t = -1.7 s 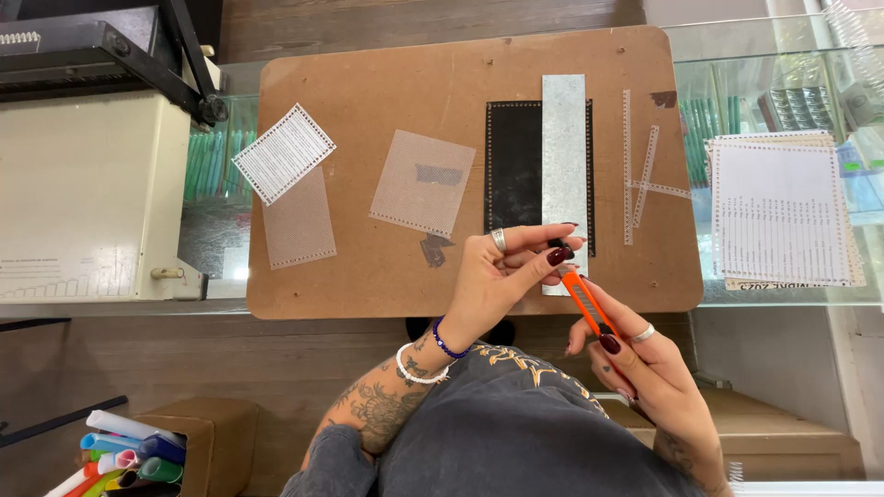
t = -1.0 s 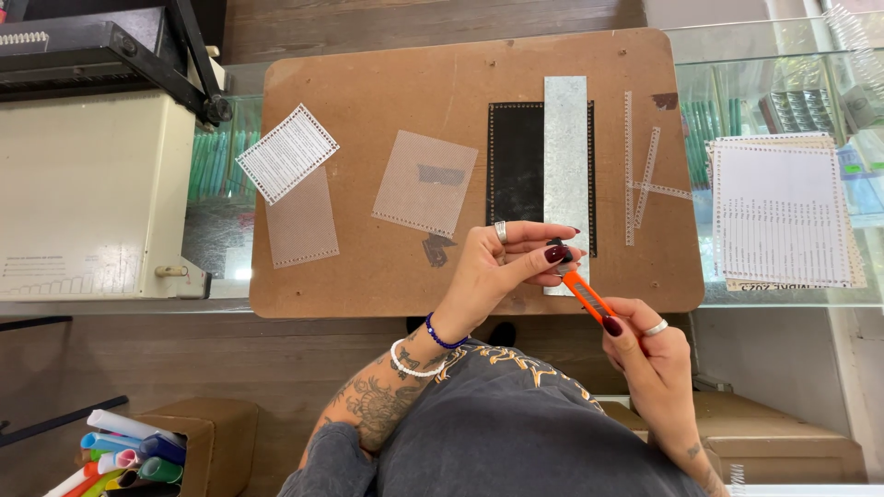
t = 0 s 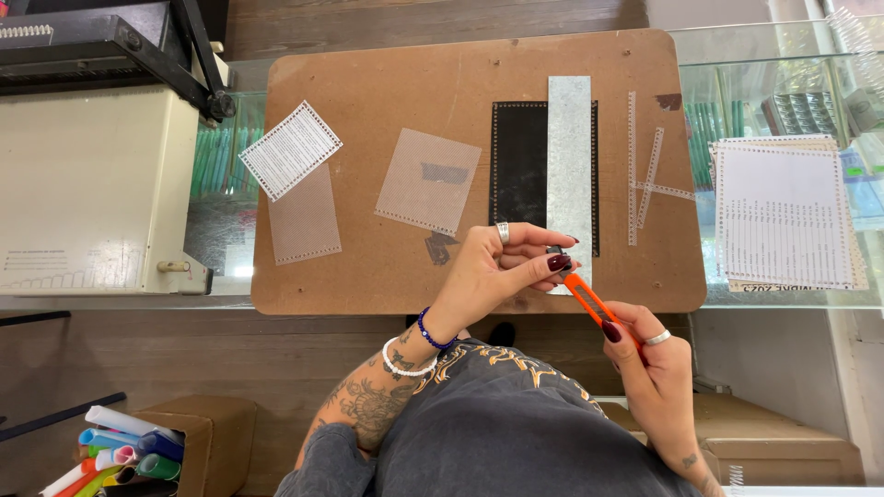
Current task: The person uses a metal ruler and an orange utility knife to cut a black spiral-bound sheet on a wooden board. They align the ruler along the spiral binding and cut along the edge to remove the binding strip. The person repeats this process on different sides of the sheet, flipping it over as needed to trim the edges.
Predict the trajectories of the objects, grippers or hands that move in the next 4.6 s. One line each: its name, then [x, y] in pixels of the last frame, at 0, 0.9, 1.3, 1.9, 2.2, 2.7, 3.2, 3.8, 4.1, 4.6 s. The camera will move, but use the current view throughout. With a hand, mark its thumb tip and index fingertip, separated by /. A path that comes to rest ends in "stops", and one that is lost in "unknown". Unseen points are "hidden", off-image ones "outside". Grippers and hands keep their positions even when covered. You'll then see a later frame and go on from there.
left hand: [560, 261]/[573, 245] [557, 254]/[568, 249] [560, 259]/[571, 251] [568, 265]/[579, 256] [571, 270]/[567, 290] [569, 266]/[545, 294] [565, 263]/[536, 286] [568, 266]/[543, 287] [570, 268]/[540, 299] [571, 269]/[545, 290]
right hand: [614, 328]/[596, 316] [615, 328]/[596, 316] [616, 328]/[597, 316] [618, 328]/[600, 315] [616, 331]/[596, 319] [620, 337]/[594, 317] [627, 354]/[595, 312] [622, 343]/[593, 315] stops

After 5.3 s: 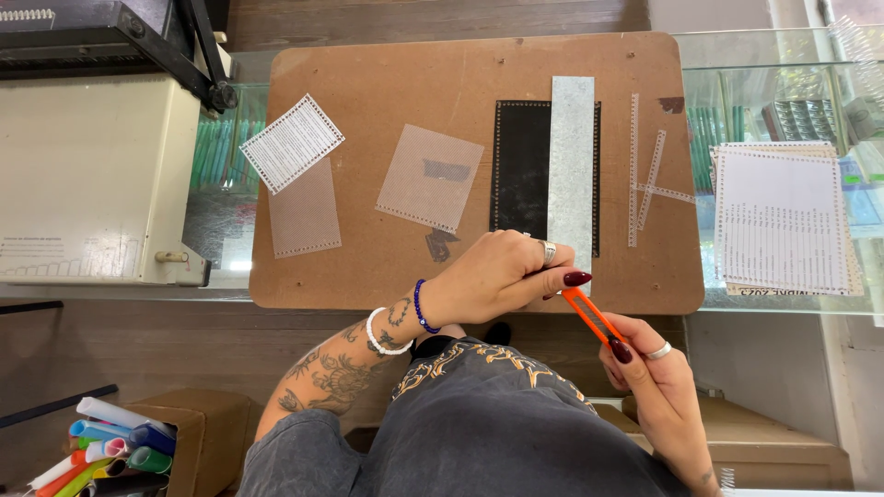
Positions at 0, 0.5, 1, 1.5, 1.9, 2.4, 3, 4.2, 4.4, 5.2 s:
orange utility knife: [595, 320] [593, 323] [586, 316] [602, 291] [609, 281] [630, 277] [647, 280] [759, 283] [791, 271] [753, 258]
small black knife end cap: hidden hidden hidden [529, 251] [539, 247] [535, 237] [531, 226] [710, 135] [742, 118] [650, 249]
left hand: [578, 275]/[538, 291] [574, 273]/[536, 297] [573, 265]/[537, 299] [537, 231]/[521, 273] [539, 235]/[539, 272] [543, 239]/[561, 241] [533, 219]/[546, 236] [731, 110]/[712, 132] [748, 112]/[755, 137] [636, 255]/[649, 245]
right hand: [621, 348]/[594, 318] [617, 348]/[592, 321] [607, 336]/[580, 315] [618, 318]/[595, 305] [617, 315]/[597, 289] [624, 307]/[615, 282] [641, 307]/[635, 284] [756, 302]/[735, 278] [765, 284]/[770, 271] [734, 245]/[737, 250]

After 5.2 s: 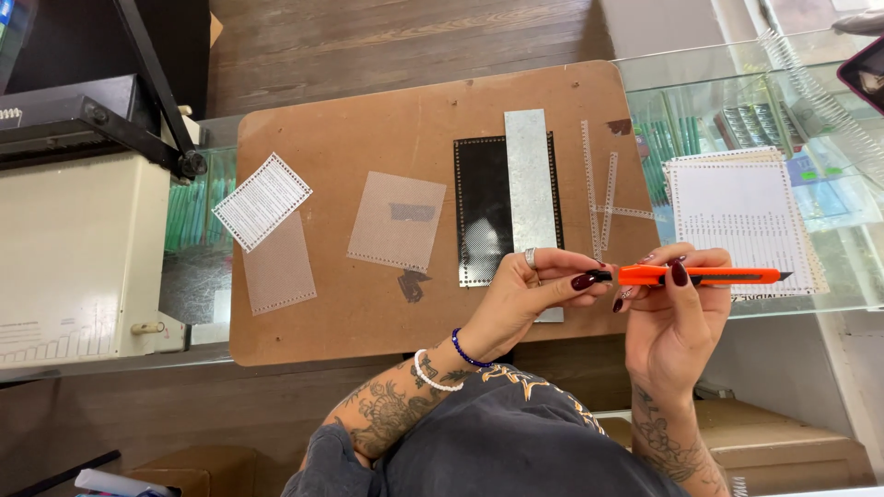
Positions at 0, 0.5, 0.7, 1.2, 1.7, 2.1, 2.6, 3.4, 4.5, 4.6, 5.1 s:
orange utility knife: [695, 276] [687, 289] [685, 290] [680, 286] [683, 290] [683, 294] [687, 320] [620, 275] [558, 287] [556, 288] [567, 292]
small black knife end cap: [601, 275] [598, 288] [595, 289] [592, 290] [596, 287] [594, 289] [590, 295] [572, 324] hidden hidden hidden
left hand: [588, 282]/[600, 270] [587, 301]/[589, 292] [582, 303]/[586, 292] [577, 302]/[584, 290] [587, 299]/[584, 293] [587, 299]/[580, 291] [584, 304]/[577, 298] [567, 320]/[568, 323] [522, 282]/[538, 244] [528, 282]/[542, 244] [553, 283]/[560, 251]
right hand: [676, 265]/[680, 270] [659, 278]/[668, 280] [655, 277]/[667, 282] [643, 275]/[663, 285] [652, 276]/[668, 288] [651, 279]/[666, 291] [656, 300]/[676, 311] [598, 286]/[585, 280] [567, 310]/[543, 310] [564, 311]/[543, 315] [575, 307]/[562, 328]

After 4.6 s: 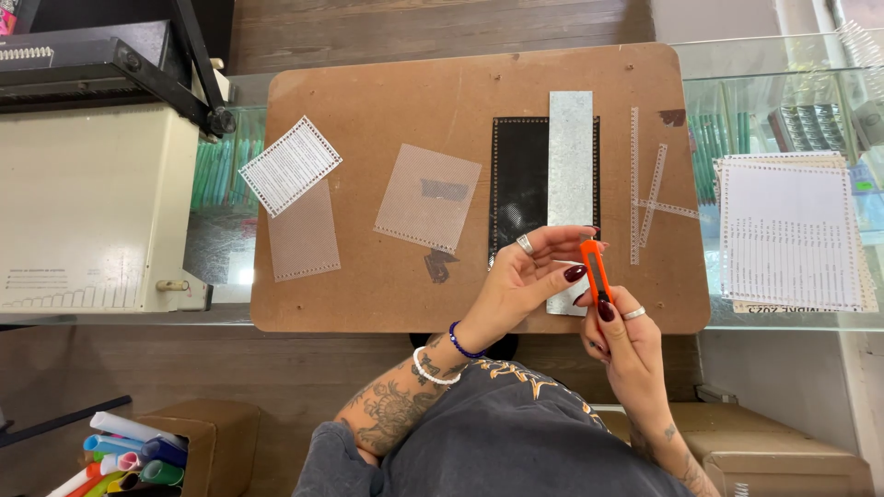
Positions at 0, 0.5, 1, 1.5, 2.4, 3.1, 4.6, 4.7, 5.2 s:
orange utility knife: [599, 282] [611, 287] [606, 288] [601, 292] [658, 266] [648, 185] [640, 110] stops
left hand: [575, 273]/[591, 235] [600, 277]/[609, 243] [596, 276]/[605, 251] [587, 274]/[600, 247] [574, 255]/[573, 155] stops
right hand: [604, 306]/[579, 307] [616, 303]/[597, 323] [611, 309]/[591, 323] [605, 322]/[576, 300] [652, 291]/[656, 259] [649, 199]/[641, 191] [610, 155]/[632, 139] [616, 152]/[635, 139] [624, 146]/[637, 139]

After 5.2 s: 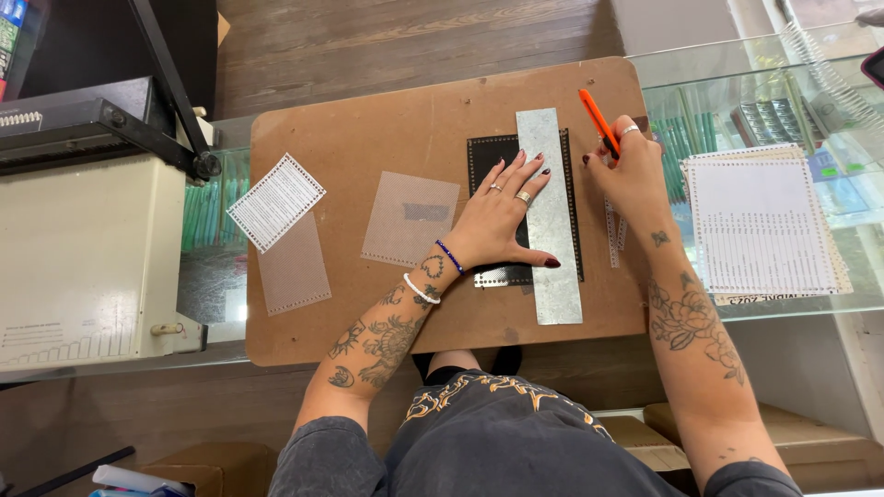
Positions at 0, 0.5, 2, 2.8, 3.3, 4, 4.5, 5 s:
orange utility knife: [601, 124] [605, 198] [585, 211] [586, 220] [585, 223] [605, 236] [595, 232] [586, 226]
right hand: [593, 160]/[605, 152] [610, 211]/[607, 186] [596, 228]/[583, 201] [600, 245]/[585, 216] [603, 248]/[584, 217] [614, 249]/[604, 230] [605, 248]/[591, 227] [605, 250]/[588, 224]

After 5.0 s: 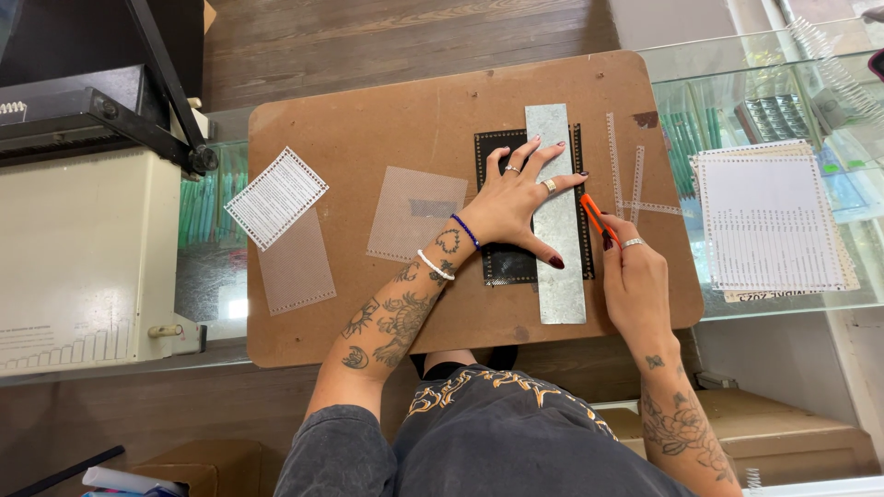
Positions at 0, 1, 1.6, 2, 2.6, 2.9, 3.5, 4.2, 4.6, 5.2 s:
orange utility knife: [598, 221] [590, 218] [596, 216] [596, 217] [600, 217] [594, 216] [587, 214] [590, 267] [604, 306] [620, 256]
black perforated binding strip: [581, 202] [581, 202] [581, 202] [581, 202] [581, 202] [581, 202] [581, 202] [581, 202] [581, 202] [604, 204]
left hand: [565, 272]/[581, 179] [564, 271]/[580, 180] [571, 273]/[565, 171] [576, 277]/[566, 168] [576, 277]/[567, 169] [576, 276]/[565, 169] [567, 276]/[563, 170] [570, 278]/[564, 172] [574, 278]/[565, 169] [539, 274]/[524, 172]
right hand: [618, 246]/[601, 219] [608, 248]/[592, 220] [618, 243]/[602, 219] [618, 243]/[602, 219] [622, 244]/[600, 215] [610, 240]/[598, 217] [599, 244]/[592, 219] [601, 309]/[594, 274] [624, 343]/[616, 308] [628, 280]/[624, 245]

